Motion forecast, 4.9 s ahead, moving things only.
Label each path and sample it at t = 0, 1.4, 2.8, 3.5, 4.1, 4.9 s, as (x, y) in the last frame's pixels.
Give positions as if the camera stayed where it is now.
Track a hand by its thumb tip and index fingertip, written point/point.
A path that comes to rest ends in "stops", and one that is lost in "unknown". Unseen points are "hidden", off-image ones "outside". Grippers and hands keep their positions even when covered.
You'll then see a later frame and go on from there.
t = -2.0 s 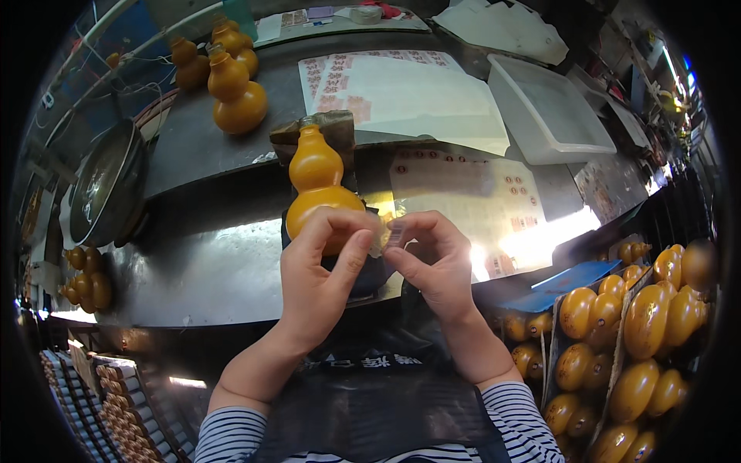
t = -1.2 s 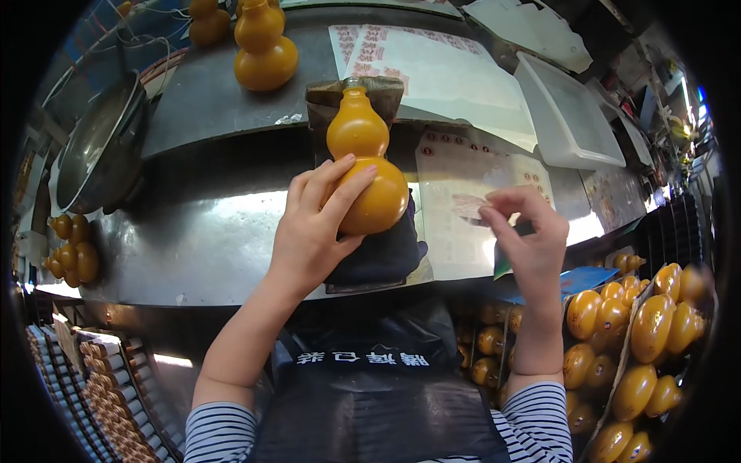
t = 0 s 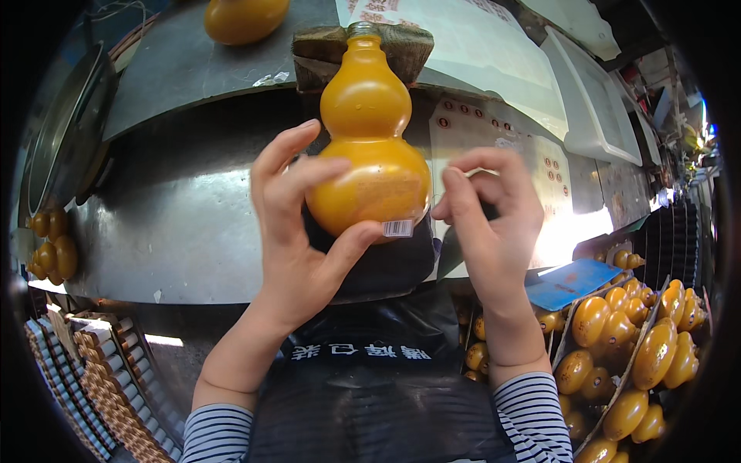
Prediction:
green squeegee card: (487, 212) hidden (466, 203) (452, 226) (435, 149) (457, 183)
left hand: (378, 227)/(346, 164) (386, 240)/(379, 171) (377, 207)/(351, 150) (378, 209)/(351, 149) (391, 226)/(349, 144) (371, 210)/(343, 145)
right hand: (437, 185)/(448, 175) (414, 218)/(418, 157) (455, 190)/(485, 161) (435, 212)/(469, 185) (411, 158)/(402, 94) (450, 171)/(472, 155)

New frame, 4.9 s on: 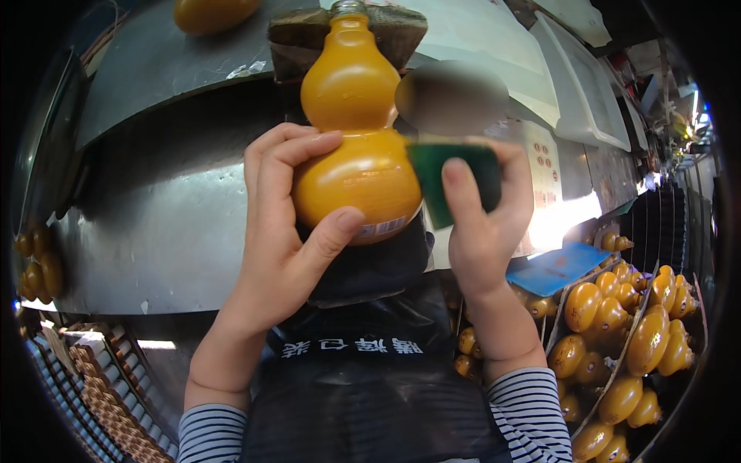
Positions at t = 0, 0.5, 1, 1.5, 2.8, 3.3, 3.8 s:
yellow gourd-shaped bottle: (354, 134) (350, 140) (338, 142) (342, 170) (352, 134) stops
green squeegee card: (453, 181) (423, 164) (508, 135) outside (536, 278) (439, 260) hidden
clear barcode decal: (373, 201) (368, 215) (349, 212) hidden hidden hidden hidden
gold Chinese character decal: hidden hidden hidden outside (487, 159) (365, 196) (362, 200)
left hand: (363, 216)/(327, 142) (350, 183)/(322, 148) (329, 247)/(302, 165) (235, 207)/(233, 173) (340, 234)/(332, 132) (365, 228)/(347, 192) (356, 236)/(366, 182)
right hand: (446, 168)/(468, 149) (412, 173)/(420, 129) (502, 140)/(514, 117) outside (520, 179)/(524, 190) (419, 190)/(433, 192) (391, 230)/(397, 173)

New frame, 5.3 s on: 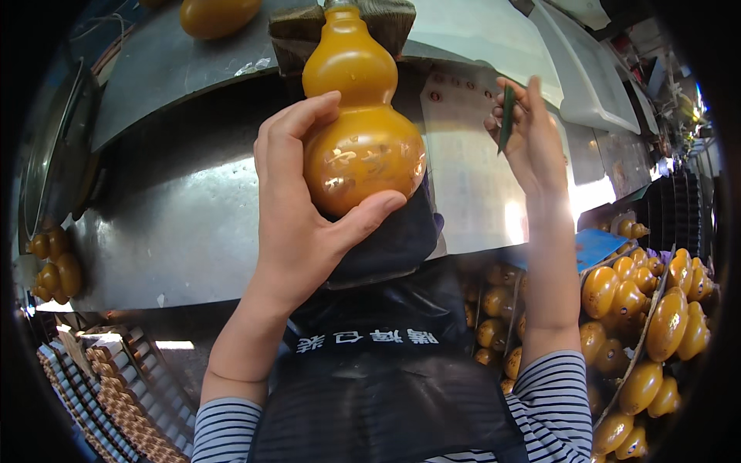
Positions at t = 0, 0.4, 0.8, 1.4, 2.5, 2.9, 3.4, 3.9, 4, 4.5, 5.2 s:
green squeegee card: (506, 118) (411, 112) (411, 105) (384, 235) (444, 209) (448, 204) (455, 167) (459, 142) (457, 157) (443, 167) (439, 188)
gold Chinese character decal: (366, 166) (366, 175) (369, 173) (372, 165) (363, 183) (366, 180) (364, 177) (389, 154) (376, 163) (363, 173) (362, 177)
left hand: (395, 199)/(331, 97) (404, 200)/(310, 88) (404, 204)/(310, 89) (346, 169)/(337, 117) (317, 168)/(317, 134) (302, 146)/(320, 129) (303, 170)/(315, 131) (303, 164)/(314, 126) (368, 209)/(316, 125) (377, 203)/(319, 126) (380, 198)/(330, 121)
right hand: (521, 82)/(497, 79) (393, 125)/(387, 65) (390, 113)/(380, 62) (392, 267)/(384, 265) (406, 145)/(426, 162) (401, 138)/(429, 158) (401, 147)/(419, 176) (462, 109)/(451, 108) (455, 142)/(466, 112) (433, 153)/(449, 120) (414, 190)/(453, 155)

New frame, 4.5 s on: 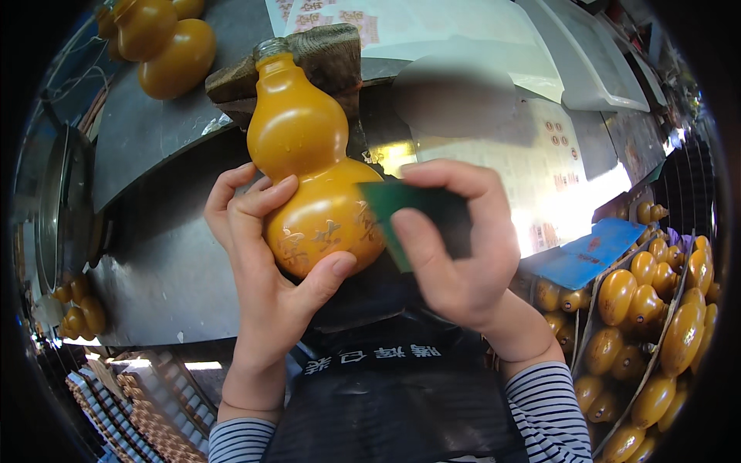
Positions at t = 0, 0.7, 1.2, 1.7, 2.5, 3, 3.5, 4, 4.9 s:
yellow gourd-shaped bottle: (311, 171) (319, 170) (325, 169) (341, 169) (316, 173) (288, 178) (271, 201) (271, 201) (332, 175)
green squeegee card: (415, 220) (414, 239) (331, 296) (372, 197) (428, 182) (532, 194) (569, 153) (551, 155) (401, 181)
gold Chinese character decal: (328, 236) (331, 236) (348, 226) (366, 222) (328, 235) (332, 227) (333, 243) (333, 243) (342, 243)
round blue logo decal: hidden hidden hidden hidden hidden hidden hidden (572, 125) (307, 125)
left hand: (353, 258)/(284, 183) (350, 257)/(294, 177) (273, 241)/(296, 173) (346, 258)/(291, 180) (315, 257)/(270, 186) (227, 215)/(235, 200) (196, 211)/(203, 203) (199, 217)/(209, 205) (287, 131)/(279, 104)
right hand: (403, 203)/(417, 165) (391, 239)/(426, 203) (350, 309)/(327, 302) (360, 212)/(347, 173) (419, 168)/(427, 161) (548, 172)/(537, 183) (554, 127)/(572, 128) (578, 126)/(581, 129) (315, 119)/(342, 119)

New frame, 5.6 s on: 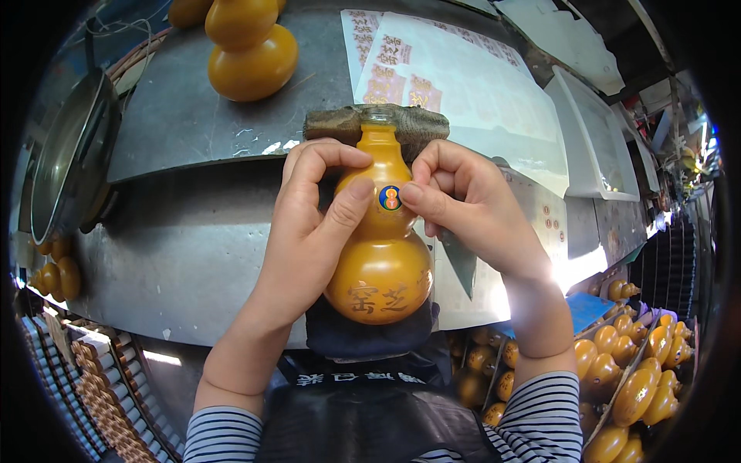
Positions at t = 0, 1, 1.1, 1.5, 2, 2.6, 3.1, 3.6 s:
green squeegee card: (460, 259) (504, 140) (458, 152) (421, 142) (409, 201) (387, 149) (419, 176) (420, 222)
left hand: (374, 189)/(359, 167) (401, 203)/(364, 161) (397, 209)/(361, 161) (402, 210)/(360, 161) (363, 172)/(358, 152) (407, 211)/(360, 153) (389, 198)/(358, 148) (392, 174)/(360, 140)
right hand: (401, 195)/(418, 191) (512, 107)/(494, 101) (443, 155)/(441, 110) (397, 152)/(379, 116) (427, 218)/(427, 211) (383, 144)/(380, 121) (403, 192)/(413, 168) (428, 234)/(429, 227)

